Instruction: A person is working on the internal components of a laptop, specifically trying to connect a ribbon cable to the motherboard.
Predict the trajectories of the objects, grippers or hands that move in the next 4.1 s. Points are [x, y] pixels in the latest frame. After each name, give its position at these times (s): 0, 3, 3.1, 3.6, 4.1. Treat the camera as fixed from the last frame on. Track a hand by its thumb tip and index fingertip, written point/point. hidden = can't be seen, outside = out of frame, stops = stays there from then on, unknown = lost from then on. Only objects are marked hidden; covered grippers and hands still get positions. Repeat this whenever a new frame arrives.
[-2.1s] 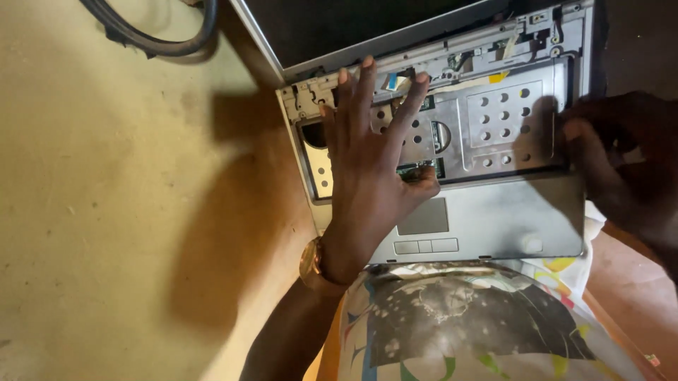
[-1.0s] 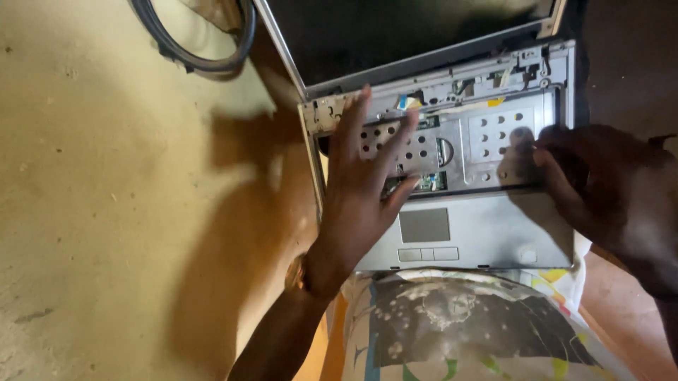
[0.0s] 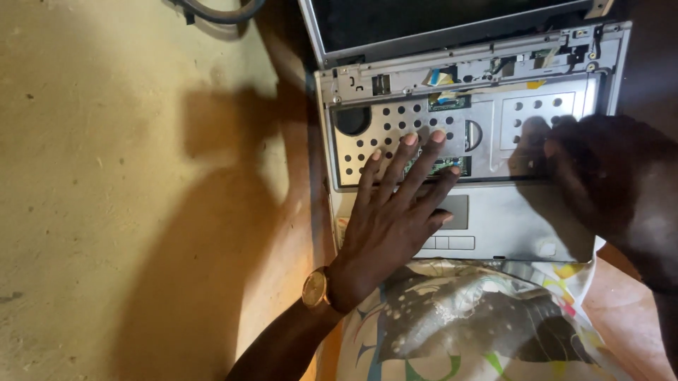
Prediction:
silver laptop with keyboard removed: [466, 132] [477, 125] [475, 127] [472, 128] [469, 128]
left hand: [448, 216]/[456, 167] [443, 108]/[441, 76] [441, 95]/[437, 76] [428, 84]/[436, 79] [449, 98]/[425, 81]
right hand: [550, 142]/[537, 137] [615, 126]/[610, 105] [569, 124]/[568, 111] [551, 127]/[570, 147] [548, 131]/[553, 128]

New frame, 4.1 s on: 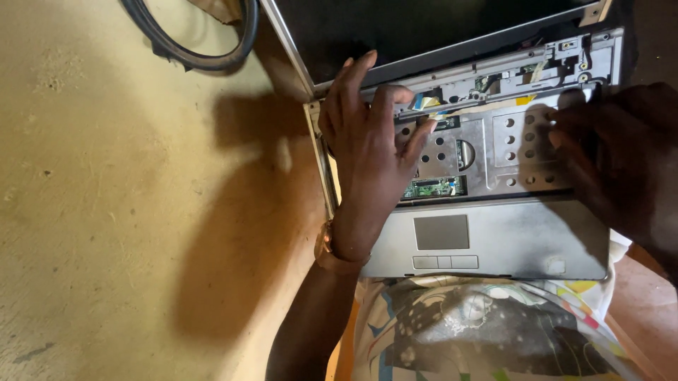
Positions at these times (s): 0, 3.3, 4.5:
left hand: [434, 117]/[408, 102] [347, 116]/[325, 104] [424, 120]/[421, 97]
right hand: [550, 138]/[556, 134] [558, 150]/[563, 104] [499, 134]/[494, 101]

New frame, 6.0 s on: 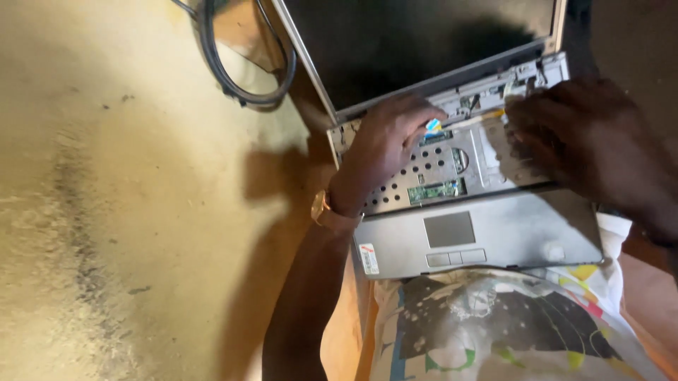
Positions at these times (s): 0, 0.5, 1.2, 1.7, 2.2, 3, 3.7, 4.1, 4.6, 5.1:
left hand: [427, 129]/[444, 117] [423, 125]/[439, 116] [421, 131]/[431, 119] [429, 132]/[431, 122] [434, 136]/[422, 132] [428, 134]/[420, 118] [425, 133]/[435, 116] [419, 125]/[440, 118] [421, 128]/[438, 122] [421, 125]/[428, 116]
right hand: [522, 139]/[510, 110] [546, 137]/[563, 103] [545, 139]/[566, 94] [544, 138]/[567, 88] [550, 134]/[571, 84] [547, 138]/[570, 79] [545, 138]/[567, 83] stops

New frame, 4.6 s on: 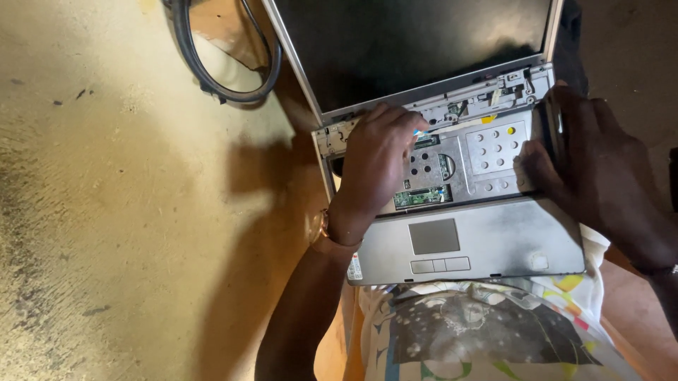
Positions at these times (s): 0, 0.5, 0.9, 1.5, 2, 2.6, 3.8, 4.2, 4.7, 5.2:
left hand: [407, 134]/[425, 128] [408, 131]/[415, 123] [401, 121]/[420, 121] [411, 125]/[421, 124] [406, 128]/[418, 116] [407, 136]/[414, 127] [390, 133]/[431, 118] [396, 137]/[427, 128] [399, 135]/[408, 119] [410, 144]/[405, 139]
right hand: [530, 147]/[554, 96] [529, 148]/[554, 95] [529, 148]/[551, 96] [528, 146]/[551, 97] [433, 137]/[423, 127] [431, 132]/[419, 129] [514, 131]/[514, 97] [508, 130]/[505, 97] [429, 130]/[431, 125] [434, 127]/[426, 128]

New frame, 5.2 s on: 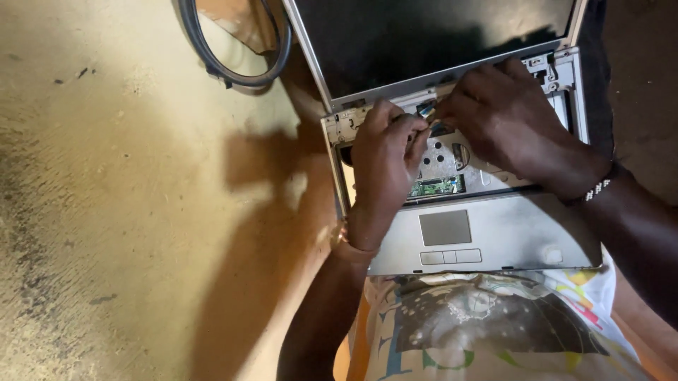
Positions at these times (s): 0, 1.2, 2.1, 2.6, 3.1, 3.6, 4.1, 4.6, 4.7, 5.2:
short white ribbon cable with blue tip and yellow tape: [427, 111] [440, 116] [439, 115] [439, 116] [433, 115] [441, 122] [435, 119] [427, 119] stops
left hand: [426, 130]/[421, 126] [433, 123]/[429, 123] [421, 120]/[425, 124] [431, 125]/[427, 127] [435, 129]/[439, 103] [410, 122]/[434, 103] [410, 119]/[428, 112] [416, 124]/[423, 110] [417, 126]/[421, 110] [408, 136]/[409, 129]
right hand: [451, 113]/[442, 114] [506, 122]/[507, 90] [489, 134]/[480, 103] [484, 129]/[476, 105] outside outside [450, 137]/[450, 116] [443, 123]/[434, 110] [443, 122]/[434, 109] [441, 125]/[437, 115]

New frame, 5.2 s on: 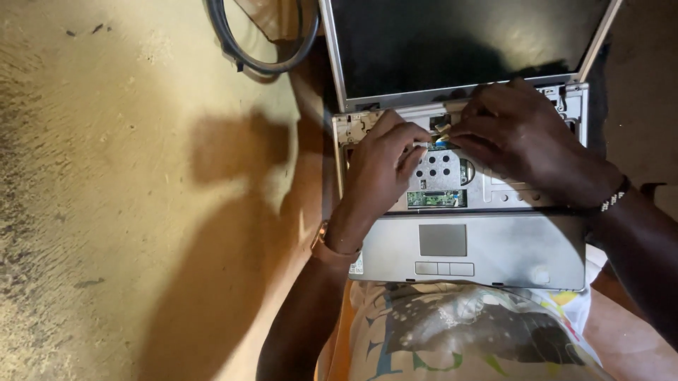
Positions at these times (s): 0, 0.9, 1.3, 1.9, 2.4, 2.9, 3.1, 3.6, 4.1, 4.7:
short white ribbon cable with blue tip and yellow tape: [440, 133] [453, 128] [456, 130] [463, 129] [467, 124] [458, 118] [450, 111] [445, 115] [451, 124] [455, 120]
left hand: [419, 148]/[423, 141] [446, 142]/[439, 138] [447, 137]/[443, 131] [454, 137]/[450, 137] [466, 129]/[460, 118] [456, 116]/[447, 116] [453, 115]/[446, 113] [435, 115]/[441, 110] [444, 112]/[443, 114] [449, 110]/[448, 103]
right hand: [452, 141]/[450, 131] [515, 150]/[508, 132] [516, 150]/[507, 133] [522, 152]/[516, 133] [487, 153]/[475, 127] [466, 134]/[467, 116] [453, 127]/[457, 110] [451, 131]/[453, 127] [462, 145]/[466, 143] [672, 25]/outside

